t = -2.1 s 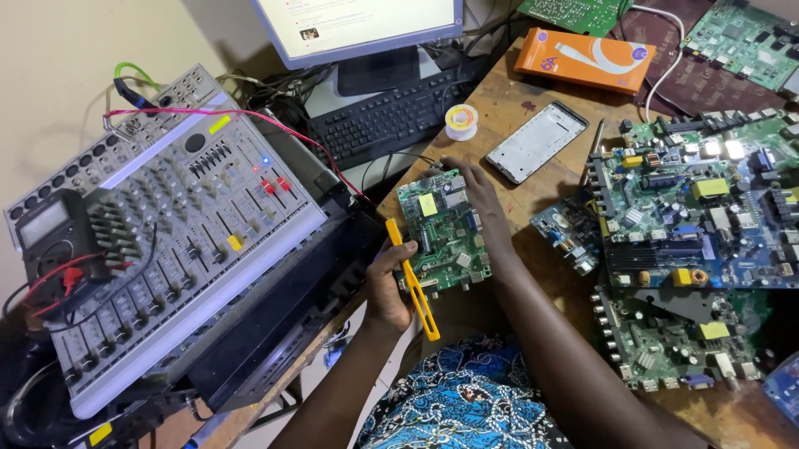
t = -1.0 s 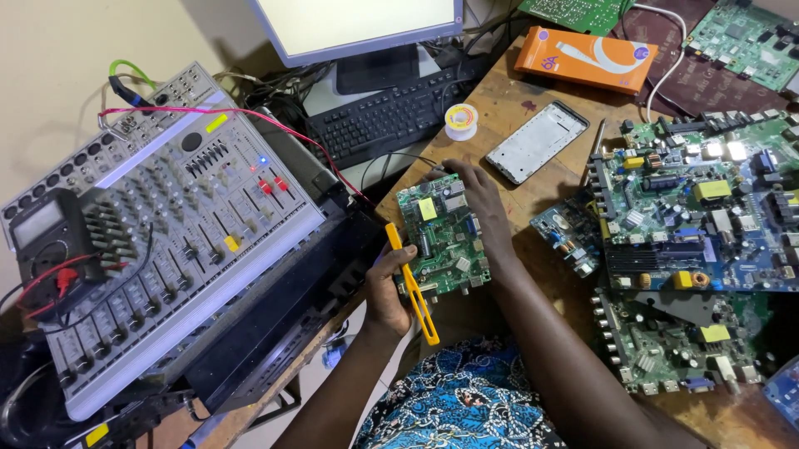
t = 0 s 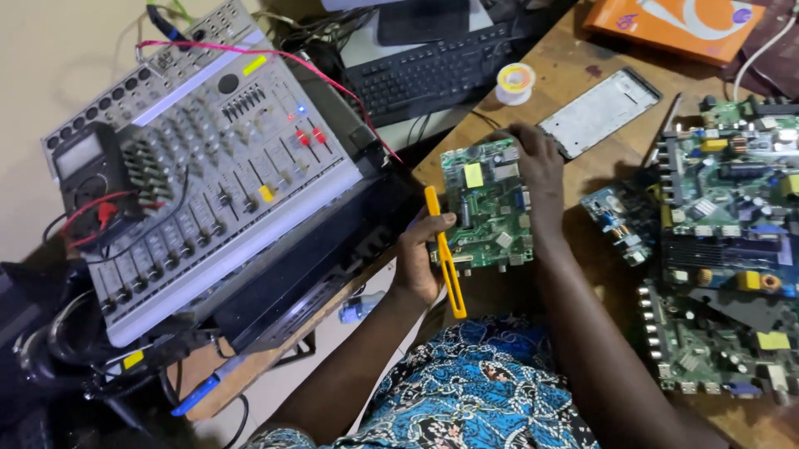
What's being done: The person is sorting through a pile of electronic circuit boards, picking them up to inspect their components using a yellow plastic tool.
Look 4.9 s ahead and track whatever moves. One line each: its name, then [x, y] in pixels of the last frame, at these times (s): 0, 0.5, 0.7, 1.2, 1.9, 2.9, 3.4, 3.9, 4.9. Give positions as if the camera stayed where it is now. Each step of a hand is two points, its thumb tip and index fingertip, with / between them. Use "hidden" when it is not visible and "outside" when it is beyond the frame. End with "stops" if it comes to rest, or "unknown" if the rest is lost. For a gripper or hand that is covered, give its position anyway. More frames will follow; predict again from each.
yellow plastic brush: [444, 252] [467, 250] [511, 250] [706, 293] outside outside outside outside outside
small green circuit board: [488, 207] [521, 204] [580, 211] outside outside outside outside outside outside
left hand: [457, 222]/[446, 200] [480, 219]/[474, 196] [531, 219]/[531, 201] [770, 264]/[750, 244] [797, 297]/[798, 246] outside [746, 281]/[770, 236] [733, 297]/[770, 247] [755, 295]/[782, 254]
right hand: [491, 163]/[486, 117] [586, 208]/[584, 167] [671, 257]/[652, 238] outside/[796, 363] outside outside outside outside outside

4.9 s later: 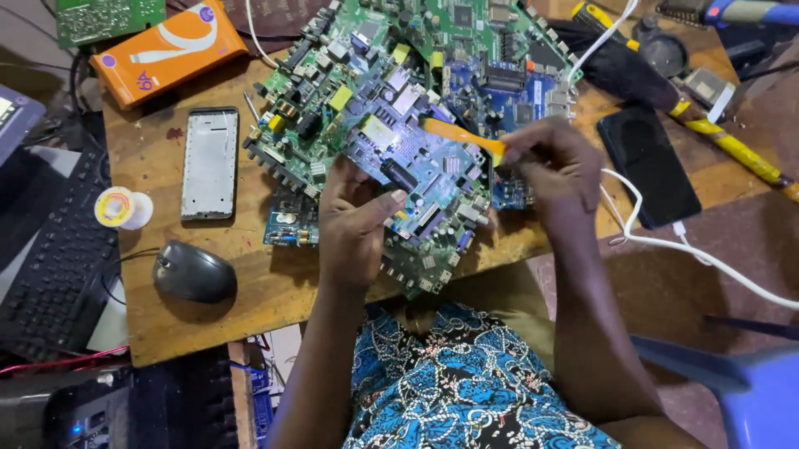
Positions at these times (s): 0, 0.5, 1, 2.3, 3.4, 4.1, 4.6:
yellow plastic brush: [497, 148] [520, 114] [495, 120] [453, 108] [475, 190] [478, 196] [474, 190]
small green circuit board: [411, 152] [406, 152] [416, 170] [429, 169] [417, 166] stops
left hand: [391, 201]/[371, 163] [368, 150]/[355, 122] [376, 159]/[368, 124] [389, 175]/[389, 138] [377, 166]/[372, 133] [374, 166]/[367, 133] [369, 162]/[361, 131]
right hand: [502, 149]/[505, 138] [523, 120]/[519, 109] [492, 124]/[493, 103] [464, 104]/[456, 101] [478, 206]/[479, 192] [475, 203]/[477, 191] [483, 192]/[475, 177]

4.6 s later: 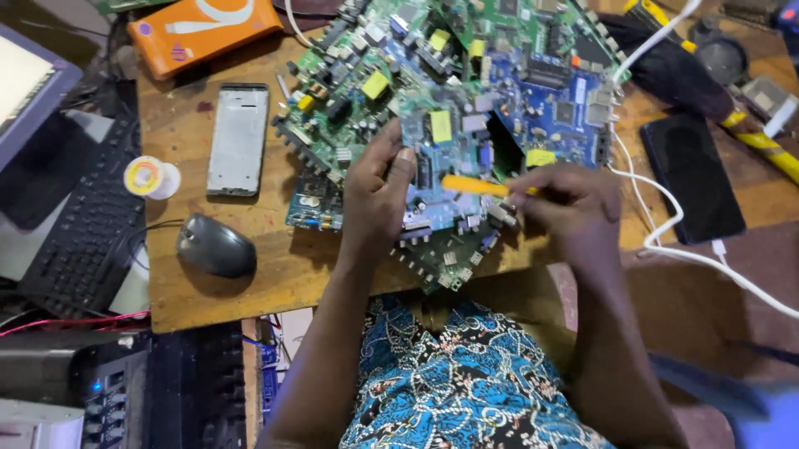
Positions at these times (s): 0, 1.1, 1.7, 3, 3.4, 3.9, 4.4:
yellow plastic brush: [507, 191] [511, 162] [526, 149] [571, 171] [554, 168] [431, 118] [495, 111]
small green circuit board: [446, 160] [444, 160] [406, 135] outside stops
green circuit board with black heatsink and backing: [348, 97] [348, 97] [348, 97] [348, 97] [348, 97] [345, 117] [351, 126]
left hand: [400, 153]/[395, 120] [396, 152]/[389, 117] [362, 129]/[393, 114] [418, 201]/[381, 144] [406, 192]/[386, 147] [367, 179]/[327, 133] [297, 166]/[290, 158]
right hand: [516, 194]/[509, 177] [505, 167]/[512, 160] [522, 168]/[518, 147] [555, 154]/[563, 146] [528, 155]/[540, 130] [405, 120]/[419, 97] [430, 131]/[439, 104]

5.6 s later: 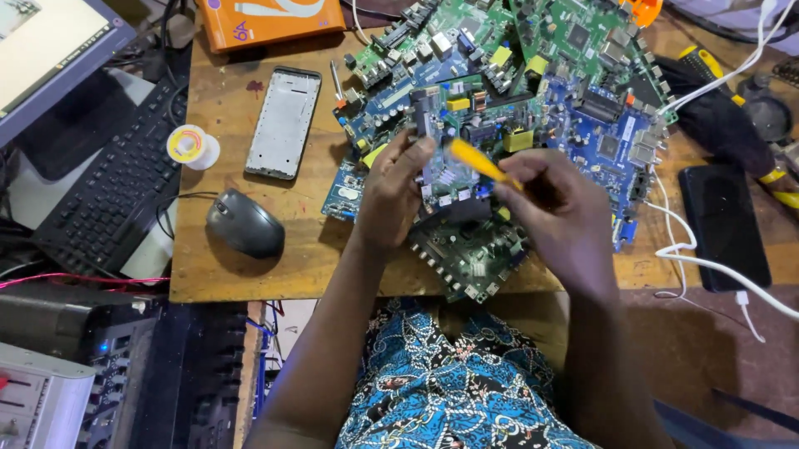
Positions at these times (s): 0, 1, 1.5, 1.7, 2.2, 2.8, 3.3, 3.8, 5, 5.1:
yellow plastic brush: [504, 178] [471, 166] [523, 167] [563, 130] [610, 139] [550, 245] [571, 152] [535, 163] [567, 187] [584, 180]
green circuit board with black heatsink and backing: [474, 147] [483, 139] [464, 135] [478, 136] [497, 146] [507, 152] [496, 152] [504, 172] [522, 175] [540, 159]
left hand: [430, 149]/[438, 162] [436, 145]/[452, 128] [423, 156]/[423, 134] [443, 156]/[432, 118] [440, 165]/[426, 127] [392, 116]/[479, 110] [405, 126]/[469, 126] [425, 140]/[478, 129] [444, 150]/[467, 131] [480, 177]/[472, 128]
right hand: [500, 190]/[504, 170] [466, 175]/[470, 164] [520, 183]/[526, 167] [550, 139]/[560, 119] [594, 133]/[577, 126] [501, 250]/[497, 209] [576, 158]/[579, 150] [532, 169]/[532, 181] [542, 191]/[554, 186] [555, 184]/[566, 175]

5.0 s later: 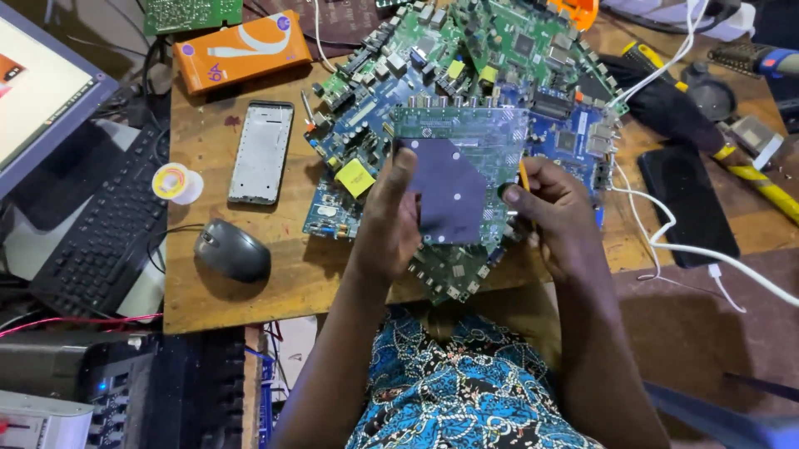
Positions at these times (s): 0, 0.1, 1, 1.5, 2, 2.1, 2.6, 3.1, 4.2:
yellow plastic brush: [524, 182] [539, 174] [534, 181] [549, 152] [529, 170] [525, 172] [519, 173] [502, 178] [441, 219]
green circuit board with black heatsink and backing: [458, 172] [467, 157] [427, 159] [437, 171] [443, 177] [443, 178] [435, 174] [413, 172] [138, 344]
left hand: [405, 161]/[428, 142] [438, 181]/[430, 138] [355, 186]/[459, 171] [366, 196]/[457, 182] [370, 207]/[462, 193] [369, 203]/[460, 193] [364, 188]/[461, 191] [354, 191]/[439, 184] [158, 371]/[168, 319]
right hand: [502, 189]/[512, 183] [512, 181]/[523, 172] [527, 187]/[542, 174] [553, 158]/[556, 152] [518, 176]/[511, 163] [518, 179]/[509, 164] [515, 178]/[505, 162] [502, 191]/[509, 131] [220, 281]/[186, 272]

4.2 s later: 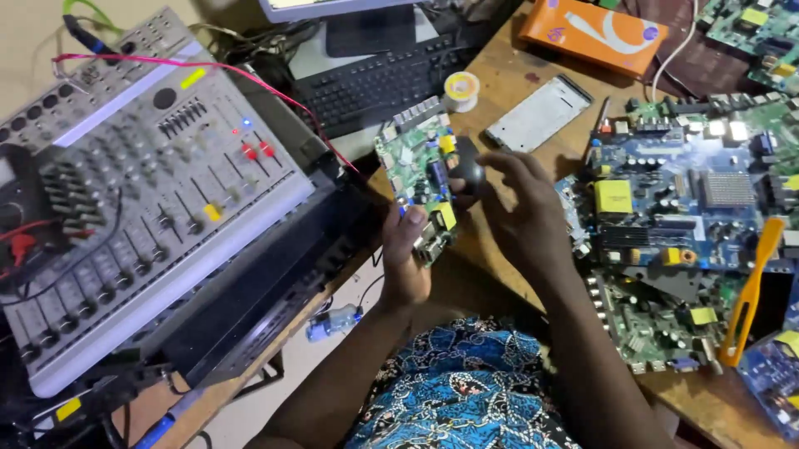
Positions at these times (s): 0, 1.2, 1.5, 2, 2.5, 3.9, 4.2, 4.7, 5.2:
yellow plastic brush: [752, 291] [752, 291] [752, 291] [752, 291] [752, 291] [786, 292] outside outside [763, 288]
green circuit board with black heatsink and backing: [421, 178] [401, 190] [403, 191] [406, 191] [421, 191] [772, 203] [758, 186] [781, 191] [748, 185]
black computer mouse: [467, 163] [454, 163] [456, 163] [454, 162] [467, 173] [490, 170] stops
left hand: [425, 208]/[440, 179] [396, 214]/[420, 195] [396, 216]/[421, 196] [400, 216]/[424, 194] [411, 218]/[446, 194] [740, 223]/[756, 211] [699, 255]/[713, 193] [718, 224]/[745, 187] [683, 232]/[701, 157]
right hand: [481, 184]/[478, 159] [438, 190]/[439, 150] [439, 192]/[440, 148] [442, 197]/[442, 147] [463, 212]/[467, 157] [758, 319]/[793, 293] outside outside [725, 313]/[759, 292]

